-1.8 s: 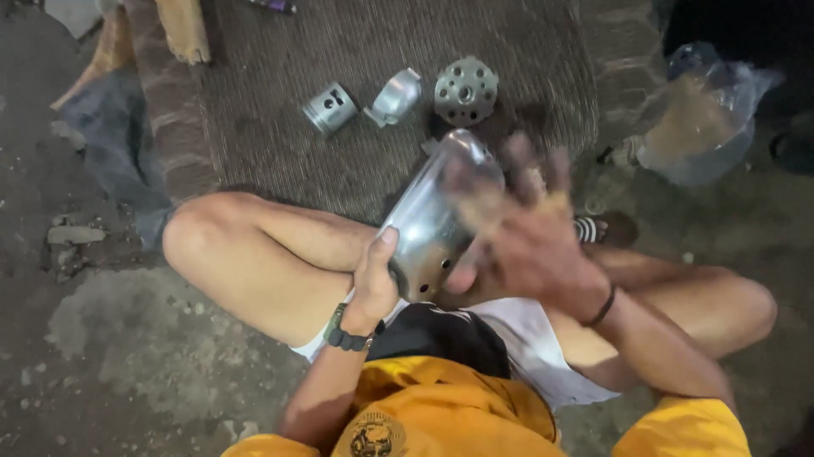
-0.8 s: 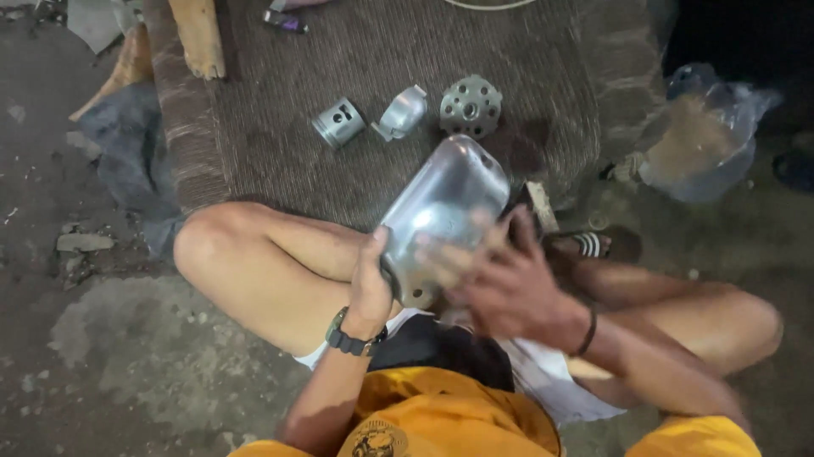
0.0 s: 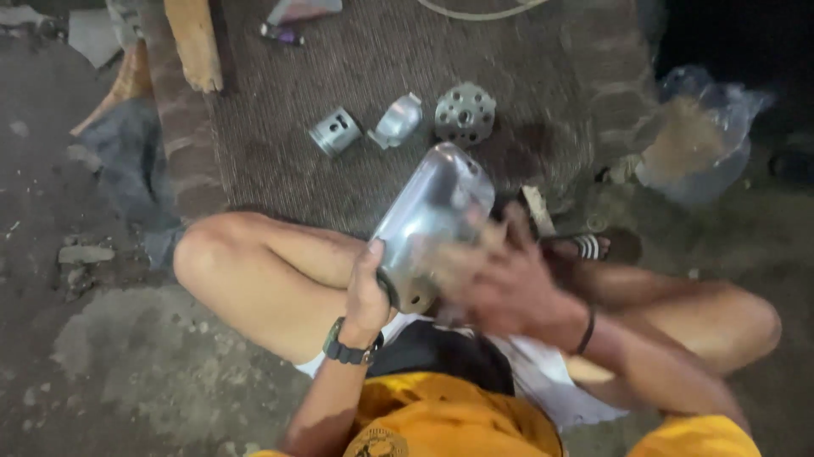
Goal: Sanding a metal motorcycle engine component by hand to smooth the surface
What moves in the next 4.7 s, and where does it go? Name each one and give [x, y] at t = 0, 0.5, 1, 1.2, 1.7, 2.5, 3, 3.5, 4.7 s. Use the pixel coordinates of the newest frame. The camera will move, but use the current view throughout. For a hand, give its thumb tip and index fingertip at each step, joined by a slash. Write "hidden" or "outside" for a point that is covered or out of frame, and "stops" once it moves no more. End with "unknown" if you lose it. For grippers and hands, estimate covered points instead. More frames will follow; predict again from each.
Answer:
left hand: [372, 248]/[401, 249] [382, 253]/[414, 246] [395, 232]/[407, 234] [374, 243]/[402, 237] [379, 251]/[412, 241] [384, 261]/[410, 262] [384, 241]/[411, 244] [371, 248]/[395, 239] [374, 258]/[400, 251]
right hand: [432, 302]/[413, 259] [430, 325]/[414, 261] [434, 320]/[415, 267] [446, 285]/[450, 194] [444, 293]/[444, 186] [460, 260]/[443, 214] [449, 284]/[437, 205] [455, 255]/[444, 184] [430, 309]/[412, 260]

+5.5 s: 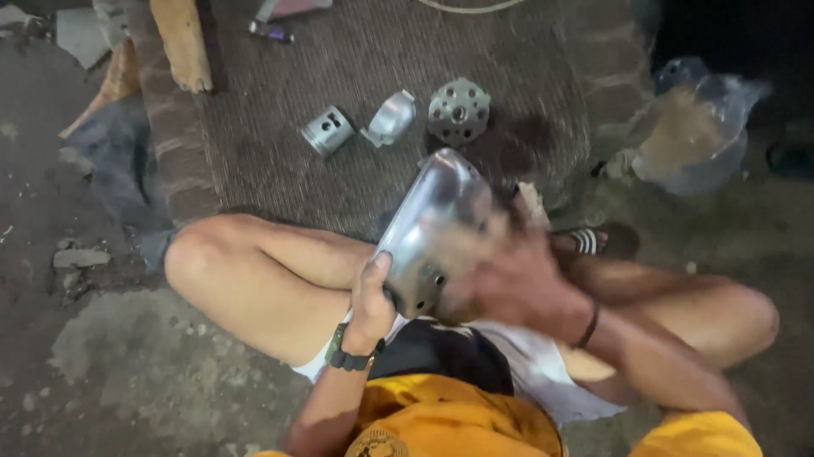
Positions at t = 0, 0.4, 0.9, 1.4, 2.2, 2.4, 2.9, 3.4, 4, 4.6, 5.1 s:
left hand: [377, 261]/[403, 259] [385, 270]/[410, 269] [441, 298]/[441, 278] [440, 291]/[439, 279] [433, 294]/[434, 282] [432, 293]/[434, 279] [430, 290]/[429, 280] [439, 285]/[425, 295] [437, 291]/[417, 299] [440, 288]/[419, 299] [436, 288]/[420, 291]
right hand: [446, 293]/[418, 239] [437, 300]/[426, 248] [473, 268]/[445, 230] [444, 279]/[434, 222] [448, 283]/[437, 237] [435, 290]/[439, 216] [454, 266]/[446, 207] [464, 276]/[446, 212] [442, 300]/[425, 267] [447, 282]/[438, 279] [446, 282]/[429, 247]

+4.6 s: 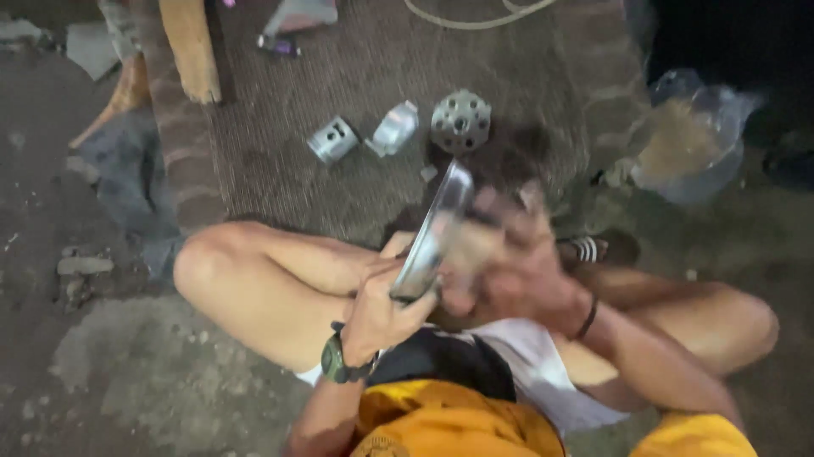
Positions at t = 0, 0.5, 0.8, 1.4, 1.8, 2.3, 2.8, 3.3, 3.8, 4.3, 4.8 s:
shiny oblong metal cover: [432, 232] [431, 224] [432, 225] [433, 227] [436, 228] [452, 224] [435, 208] [437, 189] [428, 192] [421, 200] [413, 218]
left hand: [440, 286]/[420, 296] [436, 286]/[421, 289] [441, 278]/[421, 289] [440, 283]/[422, 289] [442, 277]/[432, 282] [450, 290]/[442, 283] [438, 245]/[456, 231] [404, 240]/[385, 203] [359, 231]/[406, 182] [380, 250]/[406, 161] [374, 269]/[403, 176]
right hand: [447, 280]/[438, 277] [446, 280]/[429, 246] [445, 286]/[437, 246] [443, 279]/[425, 242] [448, 276]/[446, 233] [458, 266]/[428, 228] [467, 236]/[457, 230] [491, 217]/[471, 216] [466, 215]/[461, 205] [437, 290]/[431, 248] [424, 294]/[423, 233]

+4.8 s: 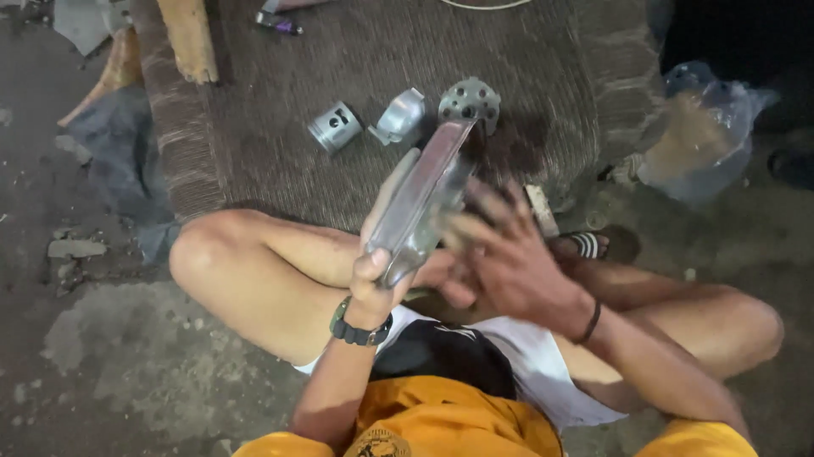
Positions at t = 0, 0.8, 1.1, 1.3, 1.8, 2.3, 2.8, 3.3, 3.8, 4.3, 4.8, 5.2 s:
shiny oblong metal cover: [425, 202] [424, 202] [422, 209] [419, 207] [413, 210] [406, 216] [406, 215] [416, 210] [420, 207] [413, 209] [414, 215] [421, 215]
left hand: [384, 254]/[415, 157] [379, 255]/[408, 163] [374, 262]/[412, 161] [372, 255]/[397, 170] [356, 271]/[383, 187] [363, 259]/[383, 184] [372, 245]/[389, 175] [364, 242]/[392, 203] [375, 236]/[396, 203] [370, 232]/[397, 185] [367, 246]/[391, 192] [366, 247]/[395, 199]
right hand: [431, 281]/[435, 219] [452, 257]/[456, 235] [449, 267]/[452, 249] [476, 218]/[471, 193] [483, 210]/[479, 164] [477, 211]/[462, 183] [461, 229]/[456, 209] [448, 252]/[458, 244] [435, 268]/[438, 262] [468, 226]/[440, 191] [448, 281]/[433, 211] [472, 239]/[442, 209]

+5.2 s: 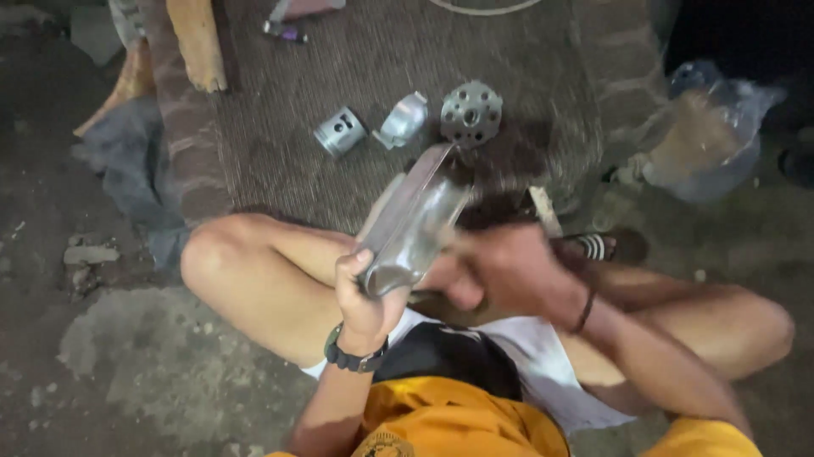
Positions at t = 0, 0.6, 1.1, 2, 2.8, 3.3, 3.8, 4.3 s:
shiny oblong metal cover: [417, 220] [415, 213] [418, 210] [426, 211] [434, 213] [431, 211] [432, 214] [425, 215]
small gray sandpaper scrap: hidden hidden [432, 182] hidden [432, 191] [422, 213] [411, 236] hidden
left hand: [364, 253]/[392, 205] [369, 253]/[391, 205] [357, 245]/[387, 207] [366, 243]/[398, 207] [372, 241]/[404, 209] [373, 242]/[402, 209] [374, 239]/[396, 211] [378, 245]/[398, 211]
right hand: [469, 243]/[439, 214] [451, 279]/[423, 216] [474, 242]/[442, 204] [459, 261]/[425, 202] [477, 254]/[441, 208] [472, 253]/[435, 198] [440, 281]/[417, 247] [449, 272]/[427, 212]

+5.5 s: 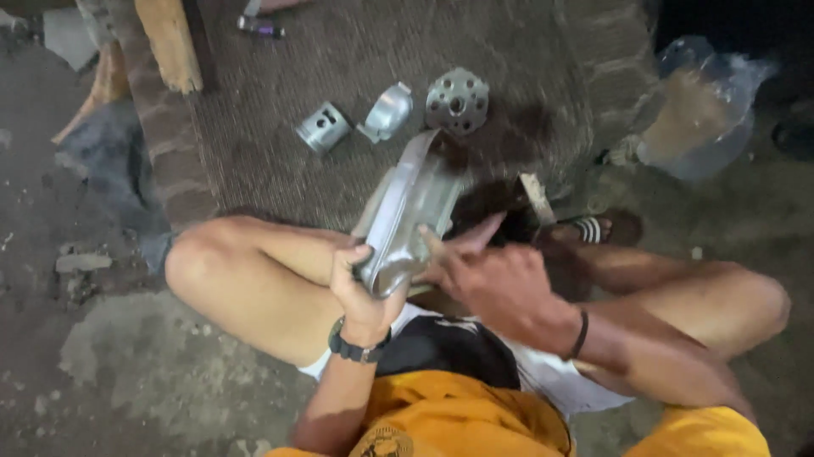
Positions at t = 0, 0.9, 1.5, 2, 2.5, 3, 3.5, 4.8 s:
shiny oblong metal cover: [411, 213] [407, 215] [403, 220] [402, 226] [412, 227] [412, 204] [432, 194] [440, 187]
left hand: [362, 246]/[373, 229] [356, 249]/[372, 221] [353, 256]/[369, 217] [360, 250]/[379, 194] [361, 263]/[375, 221] [398, 244]/[365, 248] [352, 247]/[365, 218] [361, 215]/[402, 191]
right hand: [439, 275]/[443, 257] [437, 277]/[437, 228] [476, 226]/[449, 207] [431, 291]/[435, 261] [416, 308]/[432, 294] [427, 287]/[406, 276] [430, 292]/[410, 258] [426, 265]/[416, 257]

